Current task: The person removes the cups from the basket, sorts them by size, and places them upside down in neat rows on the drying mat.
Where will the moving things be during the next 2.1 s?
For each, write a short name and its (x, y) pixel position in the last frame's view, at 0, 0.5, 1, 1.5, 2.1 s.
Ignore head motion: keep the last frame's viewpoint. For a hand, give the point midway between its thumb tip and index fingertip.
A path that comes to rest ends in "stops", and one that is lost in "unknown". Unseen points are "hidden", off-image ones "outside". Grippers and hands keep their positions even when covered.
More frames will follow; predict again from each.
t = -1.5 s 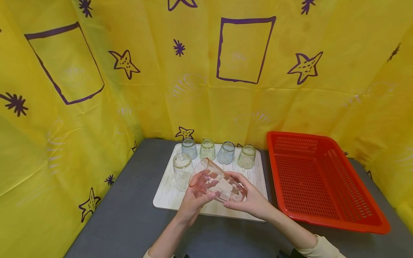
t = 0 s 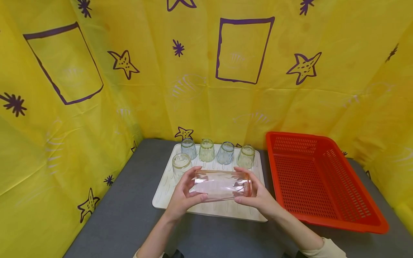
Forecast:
tall pink drinking glass: (221, 185) (221, 186) (223, 175) (220, 172) (221, 176)
left hand: (202, 182) (200, 182) (170, 176) (163, 189) (164, 195)
right hand: (232, 185) (230, 186) (232, 173) (223, 168) (220, 171)

